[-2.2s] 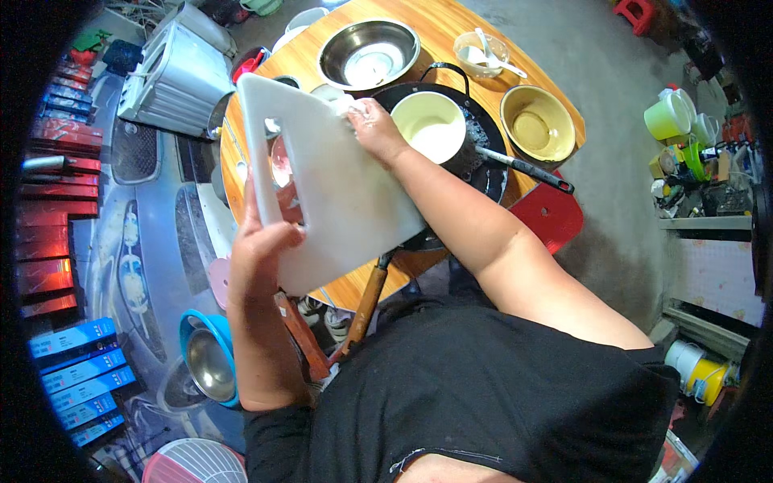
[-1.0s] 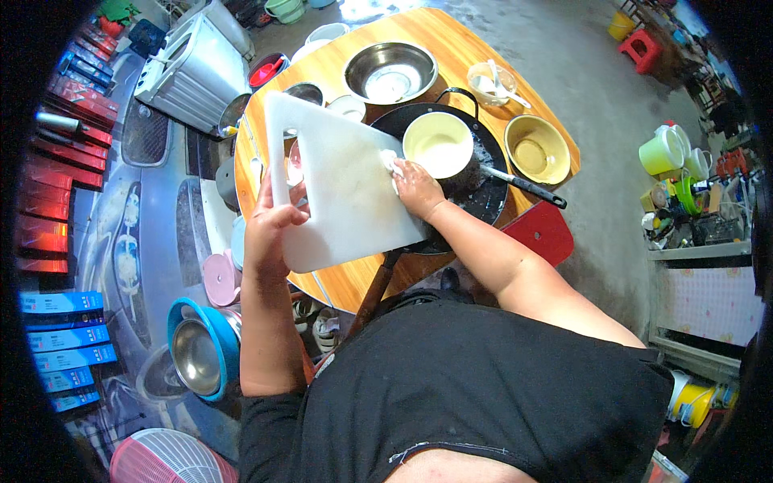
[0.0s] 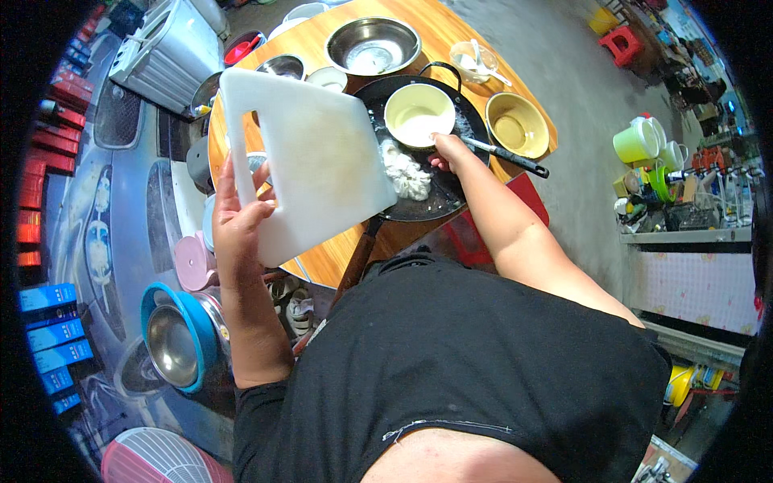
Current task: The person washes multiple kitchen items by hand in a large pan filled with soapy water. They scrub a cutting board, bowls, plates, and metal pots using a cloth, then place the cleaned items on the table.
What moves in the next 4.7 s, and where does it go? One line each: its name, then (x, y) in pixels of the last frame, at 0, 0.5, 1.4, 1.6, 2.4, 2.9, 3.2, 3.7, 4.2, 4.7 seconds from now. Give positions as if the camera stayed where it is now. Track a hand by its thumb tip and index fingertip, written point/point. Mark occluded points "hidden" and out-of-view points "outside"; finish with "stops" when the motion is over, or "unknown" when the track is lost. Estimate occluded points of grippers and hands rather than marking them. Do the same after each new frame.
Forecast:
white plastic cutting board: (308, 161) (312, 167) (313, 170) (317, 163) (330, 156) (327, 148) (349, 102) (385, 89) (393, 120) (379, 124)
white dishcloth: (406, 173) (406, 173) (406, 173) (406, 173) (406, 173) (407, 178) (438, 161) (470, 141) (397, 57) (418, 168)
large cream mug-style bowl: (419, 116) (412, 104) (515, 66) (533, 105) (520, 124) stops
left hand: (266, 209)/(238, 149) (274, 216)/(241, 160) (265, 206)/(256, 186) (267, 211)/(260, 186) (274, 195)/(269, 165) (276, 163)/(273, 138) (278, 114)/(279, 87) (334, 99)/(333, 71) (362, 166)/(358, 128) (296, 207)/(304, 206)
right hand: (432, 131)/(427, 144) (432, 112)/(428, 110) (534, 85)/(529, 85) (547, 125)/(541, 126) (541, 106)/(541, 101) (413, 175)/(408, 170) (437, 134)/(434, 138) (403, 118)/(399, 110) (396, 55)/(399, 52) (421, 116)/(418, 122)

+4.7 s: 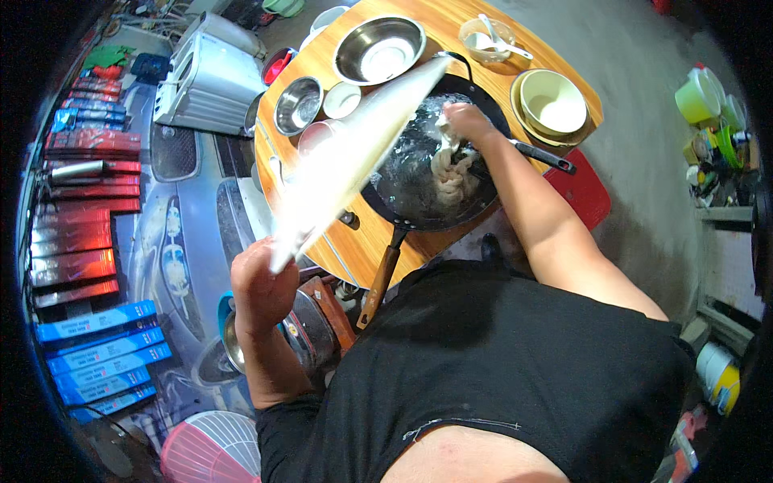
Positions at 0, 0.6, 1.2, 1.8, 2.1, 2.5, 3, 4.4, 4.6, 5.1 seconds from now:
white plastic cutting board: (350, 159) (369, 208) (273, 238) (213, 340) (229, 390) (269, 440) (281, 441) (300, 439) (290, 431) (275, 431)
white dishcloth: (452, 167) (465, 165) (476, 163) (464, 151) (459, 162) (442, 166) stops
steel pan with black handles: (233, 344) (233, 344) (233, 344) (233, 344) (233, 344) (233, 344) (246, 346) (252, 337) (257, 342) (248, 340)
left hand: (287, 251)/(290, 252) (283, 226)/(302, 210) (275, 261)/(263, 241) (233, 364)/(227, 366) (249, 414)/(243, 417) (288, 460)/(284, 464) (303, 474)/(299, 472) (314, 470)/(311, 467) (303, 466)/(300, 463) (281, 463)/(279, 460)
right hand: (440, 114)/(442, 119) (472, 156)/(468, 143) (488, 134)/(483, 127) (478, 151)/(479, 136) (446, 131)/(452, 111) (293, 234)/(291, 219) (243, 318)/(253, 309) (250, 313)/(252, 309) (258, 321)/(265, 316) (250, 320)/(256, 313)

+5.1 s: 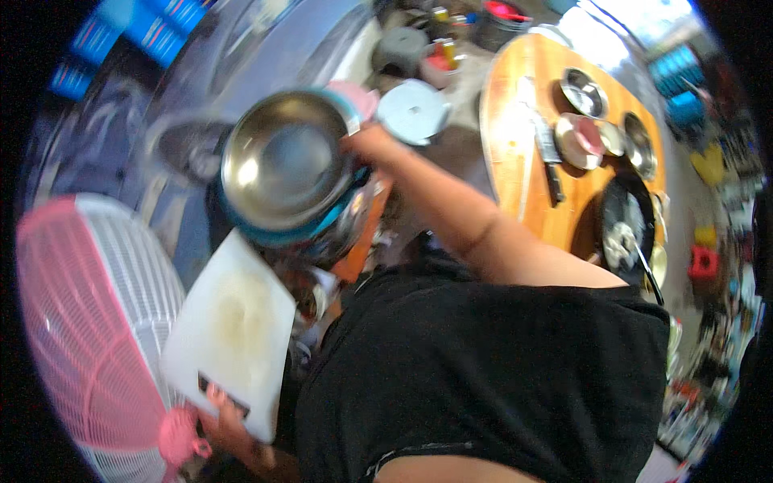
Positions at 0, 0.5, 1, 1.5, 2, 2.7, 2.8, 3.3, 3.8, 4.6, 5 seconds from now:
white plastic cutting board: (232, 328) (232, 339) (241, 330) (240, 334) (246, 354) (258, 414) (234, 405) (215, 217) (273, 202) hidden hidden
steel pan with black handles: (287, 161) (477, 101) (522, 165) (535, 156) (526, 151) stops
small white plate: (295, 141) (295, 141) (295, 141) (295, 141) (295, 141) (301, 142) (300, 144) (363, 68) (610, 199) (633, 270) (640, 269)
left hand: (222, 395)/(209, 382) (223, 390)/(214, 376) (210, 371)/(202, 352) (216, 377)/(212, 363) (235, 403)/(231, 390) outside outside (196, 256)/(184, 253) (221, 236)/(235, 228) (434, 227)/(434, 208) (612, 254)/(617, 244)
right hand: (343, 146)/(350, 147) (528, 140)/(523, 143) (550, 209)/(546, 209) (563, 193)/(560, 196) (494, 110)/(496, 94) (319, 132)/(319, 134) (315, 133)/(317, 136) (400, 60)/(395, 63) (626, 215)/(616, 207) (633, 270)/(632, 267) (636, 265)/(633, 259)

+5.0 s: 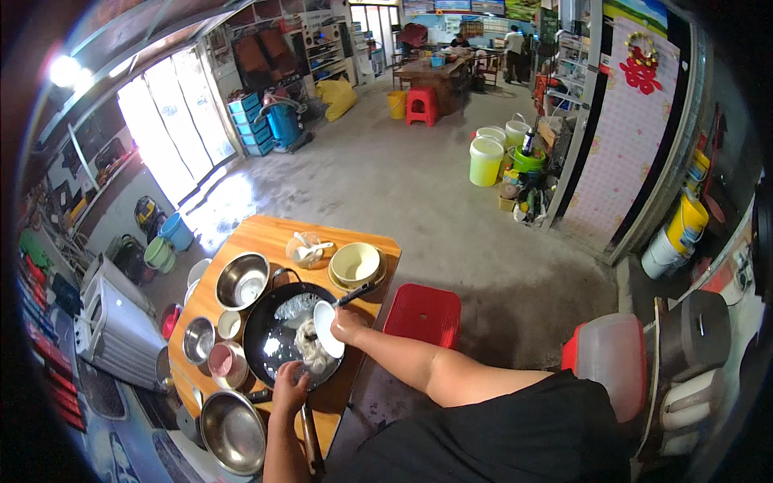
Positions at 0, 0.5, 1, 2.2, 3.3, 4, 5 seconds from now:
white dishcloth: (310, 347) (307, 349) (310, 345) (295, 335) (288, 343) (301, 357) (316, 363)
small white plate: (327, 328) (324, 328) (321, 335) (293, 320) (298, 326) (319, 331) (289, 308)
left hand: (306, 377)/(299, 364) (305, 355)/(304, 357) (310, 332)/(306, 329) (305, 332)/(276, 328) (286, 334)/(267, 332) (301, 353)/(286, 344) (307, 325)/(313, 348)
right hand: (336, 317)/(336, 313) (332, 313)/(331, 309) (322, 324)/(322, 322) (297, 307)/(291, 301) (302, 317)/(307, 311) (313, 316)/(313, 311) (292, 291)/(291, 287)

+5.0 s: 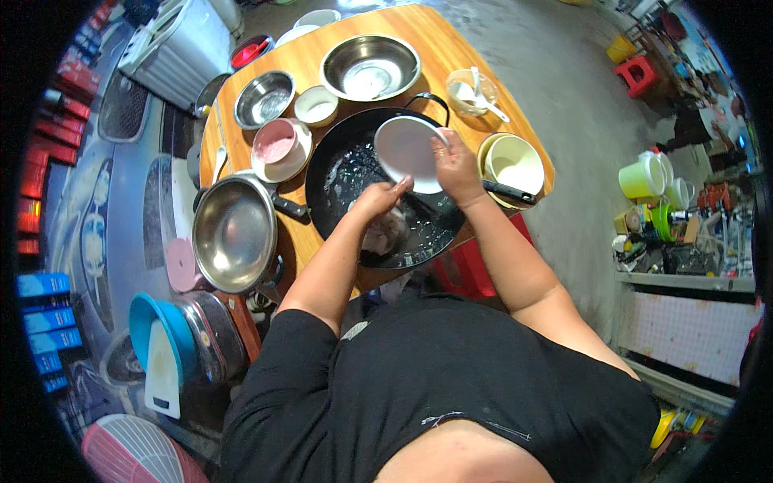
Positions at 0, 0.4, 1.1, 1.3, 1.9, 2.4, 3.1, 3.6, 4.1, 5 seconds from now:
large cream mug-style bowl: (515, 165) (515, 165) (515, 165) (515, 165) (515, 165) (515, 165) (515, 165) (515, 165) (519, 149) (516, 150)
small white plate: (411, 153) (412, 186) (394, 185) (400, 192) (412, 167) (351, 224) (308, 255) (318, 252) (307, 254) (309, 251)
left hand: (410, 181)/(392, 204) (385, 179)/(392, 186) (368, 177)/(355, 185) (370, 180)/(368, 196) (376, 217)/(366, 188) (321, 235)/(324, 219) (290, 261)/(286, 254) (307, 249)/(307, 248) (295, 266)/(302, 270) (393, 226)/(382, 218)
right hand: (435, 141)/(437, 135) (433, 174)/(428, 171) (409, 181)/(418, 192) (415, 180)/(416, 188) (450, 180)/(446, 162) (404, 208)/(394, 210) (463, 225)/(460, 220) (526, 206)/(520, 209) (524, 168)/(522, 167) (542, 157)/(547, 154)

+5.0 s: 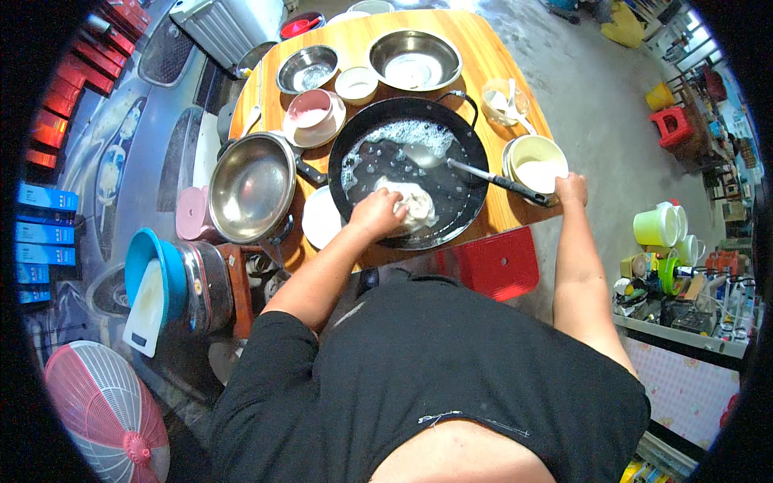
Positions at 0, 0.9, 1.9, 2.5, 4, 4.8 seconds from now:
white dishcloth: (409, 204) (406, 201) (394, 196) (387, 175) (391, 171) (384, 189)
large cream mug-style bowl: (537, 164) (548, 155) (417, 193) (431, 171) (431, 170) (415, 174)
left hand: (406, 210)/(397, 201) (400, 214)/(395, 196) (404, 203)/(396, 191) (411, 182)/(404, 175) (413, 195)/(414, 187) (411, 191)/(406, 188)
right hand: (561, 178)/(566, 176) (550, 178)/(547, 173) (442, 205)/(451, 169) (427, 192)/(451, 165) (440, 191)/(461, 164) (433, 191)/(446, 158)

